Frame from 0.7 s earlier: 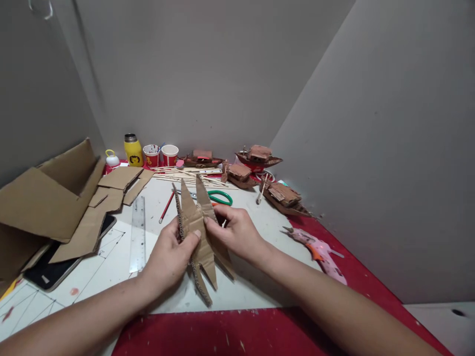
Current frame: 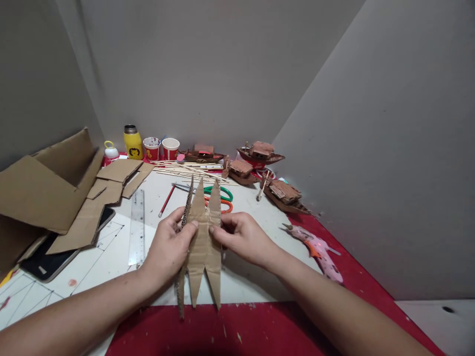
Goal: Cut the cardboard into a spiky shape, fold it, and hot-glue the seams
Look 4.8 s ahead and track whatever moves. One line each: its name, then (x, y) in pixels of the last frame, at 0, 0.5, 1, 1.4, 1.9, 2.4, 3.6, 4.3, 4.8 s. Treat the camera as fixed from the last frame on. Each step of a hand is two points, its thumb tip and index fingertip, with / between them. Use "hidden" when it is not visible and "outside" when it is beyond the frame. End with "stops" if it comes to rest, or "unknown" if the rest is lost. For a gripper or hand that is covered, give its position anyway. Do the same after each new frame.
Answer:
spiky cardboard cutout: (202, 242) (207, 233) (203, 233) (203, 231) (202, 227) (204, 226) (202, 224) (197, 259) (209, 290)
left hand: (204, 220)/(204, 208) (219, 243)/(217, 213) (211, 229)/(207, 208) (217, 239)/(208, 211) (214, 234)/(210, 215) (215, 238)/(213, 215) (216, 236)/(206, 209) (206, 222)/(212, 229) (231, 253)/(236, 257)
right hand: (212, 230)/(216, 241) (211, 226)/(211, 232) (216, 242)/(226, 257) (209, 246)/(213, 252) (212, 229)/(219, 242) (212, 226)/(220, 238) (206, 245)/(210, 249) (225, 218)/(216, 214) (216, 236)/(201, 233)

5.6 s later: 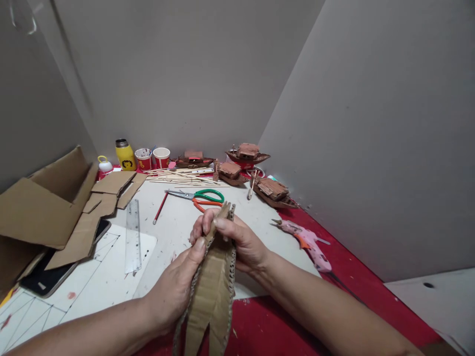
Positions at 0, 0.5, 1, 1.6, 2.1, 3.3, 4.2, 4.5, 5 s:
spiky cardboard cutout: (210, 287) (231, 266) (223, 255) (233, 258) (228, 254) (208, 268) (205, 281) (206, 281) (206, 285)
left hand: (205, 239)/(219, 237) (217, 256)/(245, 273) (210, 245)/(235, 277) (236, 271)/(244, 283) (228, 264)/(234, 261) (194, 236)/(203, 220) (199, 240)/(199, 228) stops
right hand: (215, 223)/(209, 232) (232, 198)/(228, 209) (239, 192)/(237, 202) (258, 207)/(252, 211) (247, 197)/(237, 214) (214, 237)/(212, 239) (208, 247)/(202, 247) stops

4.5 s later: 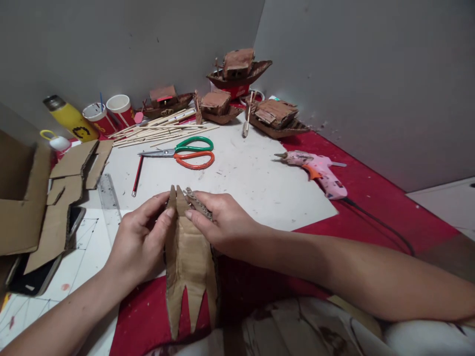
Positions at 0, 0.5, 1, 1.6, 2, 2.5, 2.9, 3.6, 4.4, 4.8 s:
spiky cardboard cutout: (191, 254) (192, 257) (196, 258) (196, 263) (196, 265) (194, 261) stops
left hand: (178, 211)/(180, 192) (178, 212)/(178, 191) (184, 219)/(182, 191) (182, 222)/(183, 195) (180, 222)/(186, 199) (182, 217)/(186, 194) (187, 221)/(193, 204) (189, 222)/(194, 222) (173, 216)/(178, 198) (181, 216)/(188, 202)
right hand: (189, 213)/(183, 216) (188, 213)/(181, 216) (192, 211)/(188, 218) (190, 214)/(188, 222) (191, 216)/(191, 225) (190, 212)/(187, 217) (191, 215)/(193, 220) (193, 220)/(201, 226) stops

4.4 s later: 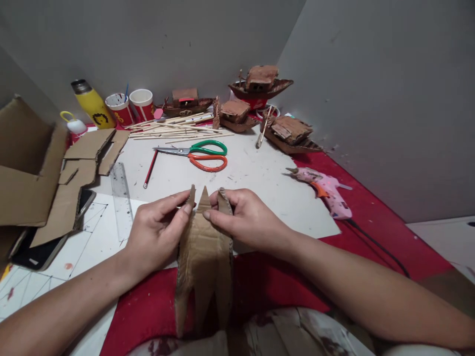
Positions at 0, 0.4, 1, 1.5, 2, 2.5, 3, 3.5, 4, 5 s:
left hand: (190, 209)/(195, 193) (197, 210)/(205, 198) (191, 218)/(203, 214) (187, 222)/(191, 232) (187, 222)/(194, 231) (195, 211)/(200, 209) (197, 208)/(207, 197) (201, 204)/(213, 197) (202, 204)/(215, 195) (204, 202)/(216, 193)

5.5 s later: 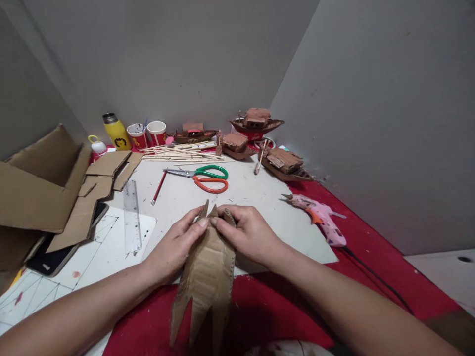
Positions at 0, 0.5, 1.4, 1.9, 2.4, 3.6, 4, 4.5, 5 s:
spiky cardboard cutout: (207, 271) (207, 263) (204, 281) (203, 280) (203, 279) (202, 287) (203, 282) (206, 286) (211, 234)
left hand: (209, 220)/(211, 208) (206, 226)/(207, 235) (203, 239)/(201, 252) (201, 242)/(199, 256) (197, 242)/(191, 255) (189, 259)/(192, 267) (192, 254)/(185, 263) (185, 262)/(191, 270) (187, 225)/(195, 214)
right hand: (214, 219)/(218, 231) (219, 215)/(215, 183) (208, 231)/(215, 240) (211, 236)/(213, 239) (208, 233)/(215, 244) (204, 247)/(214, 256) (208, 248)/(217, 253) (207, 251)/(211, 255) (219, 202)/(211, 190)

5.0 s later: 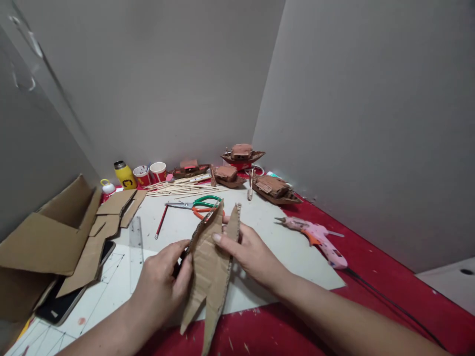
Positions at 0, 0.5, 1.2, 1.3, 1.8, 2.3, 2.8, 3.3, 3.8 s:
spiky cardboard cutout: (210, 264) (214, 302) (215, 306) (216, 306) (216, 309) (217, 309) (220, 307) (224, 312) (226, 311)
left hand: (188, 257)/(195, 245) (192, 254)/(202, 237) (193, 251)/(204, 239) (194, 252)/(207, 240) (195, 250)/(202, 245) (191, 252)/(200, 242) (199, 252)/(210, 240) (207, 257)/(219, 259) (214, 271)/(216, 271)
right hand: (213, 233)/(207, 222) (204, 262)/(206, 273) (208, 267)/(212, 279) (207, 267)/(207, 276) (209, 263)/(204, 269) (210, 263)/(205, 267) (211, 256)/(205, 262) (213, 253)/(206, 253) (214, 252)/(207, 248)

